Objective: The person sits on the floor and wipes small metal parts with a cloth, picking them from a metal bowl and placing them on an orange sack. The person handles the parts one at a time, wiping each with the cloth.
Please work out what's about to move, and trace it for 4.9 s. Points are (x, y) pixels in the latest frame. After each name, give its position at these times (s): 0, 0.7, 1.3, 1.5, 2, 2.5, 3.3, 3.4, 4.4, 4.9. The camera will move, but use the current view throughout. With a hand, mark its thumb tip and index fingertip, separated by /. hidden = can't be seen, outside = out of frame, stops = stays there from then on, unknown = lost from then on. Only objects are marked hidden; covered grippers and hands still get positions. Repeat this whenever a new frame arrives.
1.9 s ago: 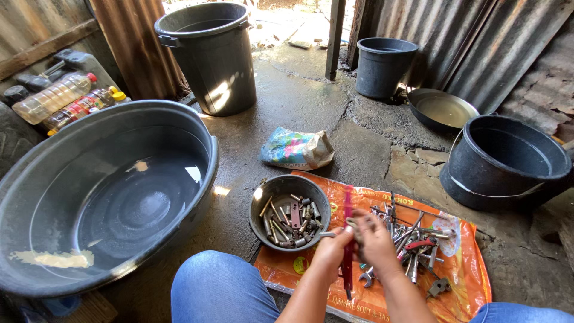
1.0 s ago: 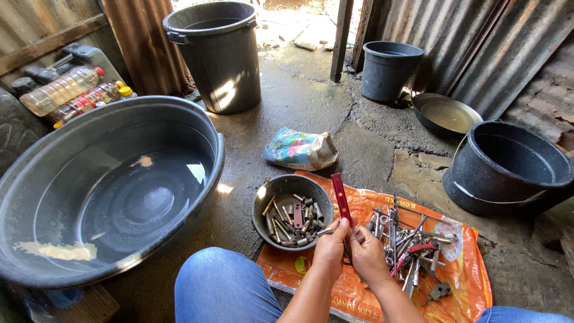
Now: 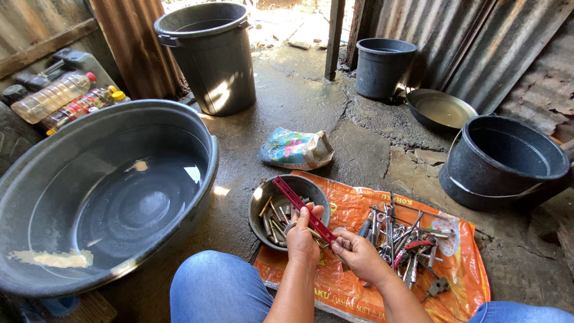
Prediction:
red-pink perforated metal bar: (308, 214) (313, 213) (312, 212) (322, 208) (335, 212) (323, 211) (329, 212) (329, 210) (325, 217) (390, 219)
dirty wiping cloth: (344, 248) (348, 245) (340, 257) (342, 255) (341, 257) (332, 257) (334, 249) (334, 249) (345, 235) (357, 227)
L-shaped metal wrench: (303, 228) (309, 226) (310, 223) (322, 223) (330, 222) (320, 218) hidden hidden hidden hidden
left hand: (302, 209)/(309, 205) (317, 209)/(318, 207) (306, 204)/(311, 200) (318, 208)/(326, 200) (330, 214)/(344, 215) (331, 224)/(331, 221) (328, 228)/(328, 225) (329, 228)/(327, 222) (329, 227)/(324, 219) (323, 223)/(309, 214)
right hand: (332, 247)/(328, 242) (338, 241)/(336, 240) (334, 242)/(329, 242) (341, 231)/(337, 240) (328, 243)/(327, 240) (322, 237)/(321, 244) (329, 230)/(328, 232) (329, 229)/(328, 231) (340, 231)/(346, 224) (348, 221)/(354, 217)

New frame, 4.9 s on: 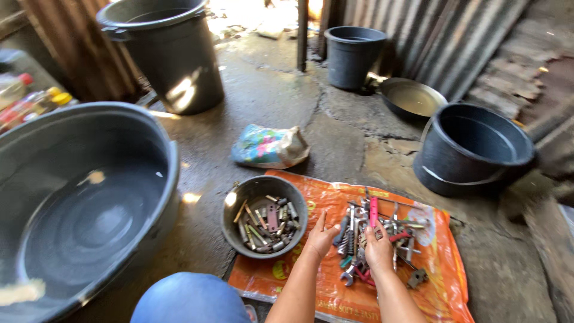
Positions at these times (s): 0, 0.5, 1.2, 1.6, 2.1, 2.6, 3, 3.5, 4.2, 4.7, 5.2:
dirty wiping cloth: (377, 235) (360, 219) (338, 222) (333, 222) (331, 226) (331, 226) (331, 227) (333, 231) (357, 238) (364, 241) (371, 248)
bunch of metal rods and long socket: (244, 213) (244, 213) (244, 213) (244, 213) (286, 200) (286, 201) (286, 203) (299, 207) (333, 221) (358, 254) (366, 257)
left hand: (339, 227)/(323, 212) (318, 225)/(312, 211) (299, 228)/(288, 216) (290, 221)/(284, 219) (288, 210)/(284, 204) (283, 204)/(280, 203) (283, 205)/(280, 206) (306, 215)/(294, 212) (341, 235)/(340, 228) (377, 263)/(376, 266) (381, 267)/(379, 264)
right hand: (368, 227)/(374, 223) (357, 203)/(365, 194) (335, 208)/(335, 196) (337, 209)/(335, 198) (335, 211)/(333, 202) (337, 211)/(333, 204) (337, 212)/(333, 205) (337, 215)/(333, 207) (365, 219)/(357, 208) (351, 238)/(359, 218) (363, 237)/(359, 225)

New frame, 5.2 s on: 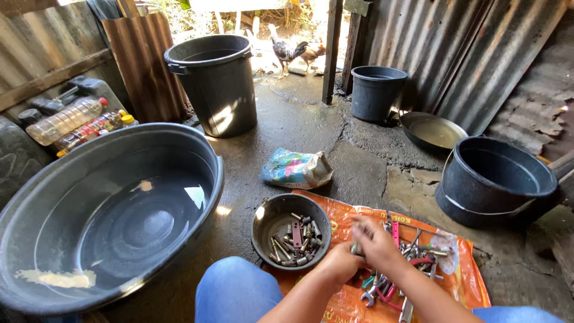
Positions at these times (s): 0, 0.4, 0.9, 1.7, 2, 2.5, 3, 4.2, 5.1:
dirty wiping cloth: (361, 240) (370, 244) (387, 256) (408, 259) (407, 255) (410, 254) (409, 247) (404, 244) (411, 236)
bunch of metal rods and long socket: (356, 249) (363, 255) (370, 254) (395, 252) (397, 254) (398, 251) (389, 249) stops
left hand: (370, 259)/(368, 256) (379, 269)/(378, 261) (379, 275)/(378, 261) (386, 271)/(388, 248) (392, 270)/(396, 240) (404, 274)/(388, 228) (396, 266)/(386, 259) (398, 271)/(387, 261) (401, 267)/(405, 268)
right hand: (354, 230)/(351, 219) (363, 244)/(363, 225) (384, 253)/(382, 235) (407, 245)/(397, 235) (408, 247)/(406, 229) (397, 245)/(395, 234) (407, 236)/(401, 228) (396, 231)/(393, 225) (400, 229)/(392, 225)

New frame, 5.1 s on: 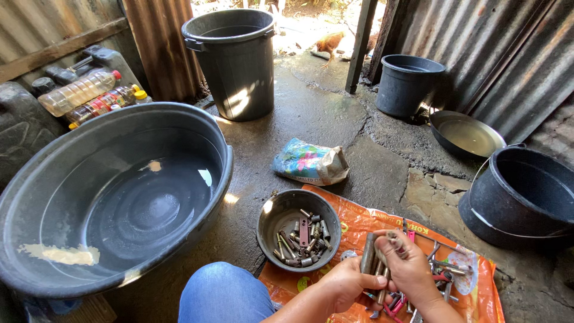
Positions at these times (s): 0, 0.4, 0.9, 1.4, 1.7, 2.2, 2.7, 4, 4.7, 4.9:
dirty wiping cloth: (392, 248) (383, 247) (392, 250) (384, 254) (384, 255) (395, 258) (362, 250) (373, 262) (391, 252) (375, 273)
bunch of metal rods and long socket: (373, 263) (364, 255) (370, 260) (370, 269) (370, 268) (381, 253) (345, 255) (362, 289) (377, 271) (363, 279)
left hand: (385, 279)/(390, 281) (375, 267)/(381, 260) (379, 273)/(386, 267) (379, 284)/(386, 284) (382, 286)/(385, 285) (363, 241)/(389, 277) (350, 240)/(356, 242) (360, 243)/(385, 261) (380, 303)/(381, 295) (360, 290)/(356, 276)
right hand: (381, 242)/(375, 239) (371, 253)/(370, 241) (395, 234)/(383, 244) (375, 253)/(373, 238) (375, 256)/(371, 241) (389, 257)/(389, 237) (357, 284)/(346, 266) (367, 253)/(375, 255) (396, 238)/(382, 247) (376, 254)/(361, 254)

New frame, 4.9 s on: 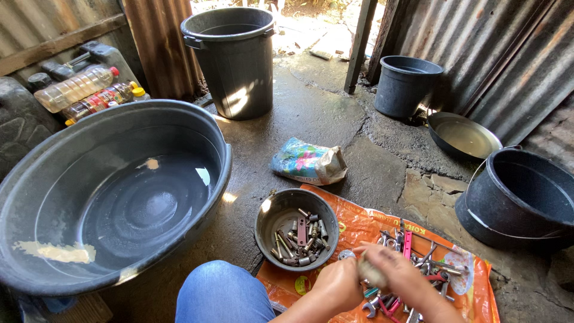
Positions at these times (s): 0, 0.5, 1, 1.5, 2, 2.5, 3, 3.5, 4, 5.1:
dirty wiping cloth: (372, 271) (369, 268) (379, 256) (376, 261) (376, 269) (378, 262) (374, 262) (383, 257) (369, 272) (372, 256)
bunch of metal rods and long socket: (360, 277) (363, 276) (367, 280) (370, 288) (370, 289) (368, 282) (367, 279) (369, 276) (363, 292) (368, 285)
left hand: (357, 288)/(353, 275) (361, 287)/(355, 271) (380, 273)/(379, 282) (379, 272)/(388, 289) (368, 261)/(387, 278) (378, 276)/(383, 281) (373, 275)/(380, 279) (374, 280)/(377, 283) (373, 290)/(378, 294) (378, 283)/(375, 286)
right hand: (372, 253)/(358, 252) (364, 253)/(363, 257) (380, 241)/(373, 249) (373, 242)/(369, 250) (366, 255)/(361, 244) (376, 245)/(373, 238) (370, 249)/(369, 253) (391, 237)/(377, 250) (361, 262)/(359, 269) (373, 243)/(368, 249)

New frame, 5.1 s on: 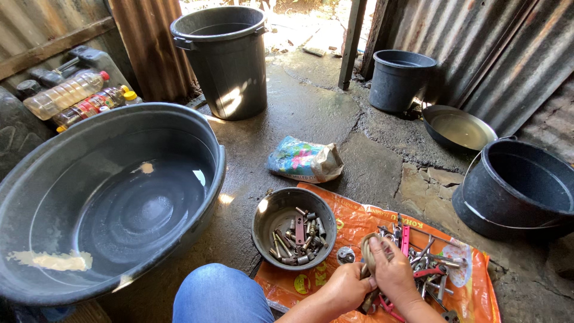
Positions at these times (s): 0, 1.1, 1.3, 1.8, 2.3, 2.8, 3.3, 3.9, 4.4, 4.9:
dirty wiping cloth: (371, 254) (364, 253) (377, 250) (365, 254) (361, 258) (373, 244) (361, 262) (366, 263) (375, 262) (378, 262)
bunch of metal rods and long socket: (368, 283) (363, 276) (362, 266) (362, 276) (356, 270) (365, 275) (361, 268) (366, 273) (373, 267) (377, 275)
left hand: (377, 281)/(375, 284) (369, 269)/(372, 261) (370, 267)/(371, 258) (366, 268)/(370, 256) (362, 261)/(366, 251) (359, 257)/(372, 262) (342, 239)/(375, 250) (339, 241)/(374, 254) (350, 245)/(376, 249) (374, 263)/(370, 261)
right hand: (372, 241)/(367, 247) (369, 245)/(364, 246) (381, 235)/(370, 244) (364, 249)/(361, 239) (363, 255)/(360, 235) (370, 242)/(369, 246) (355, 256)/(364, 233) (354, 266)/(363, 237) (367, 255)/(368, 240) (371, 260)/(365, 240)

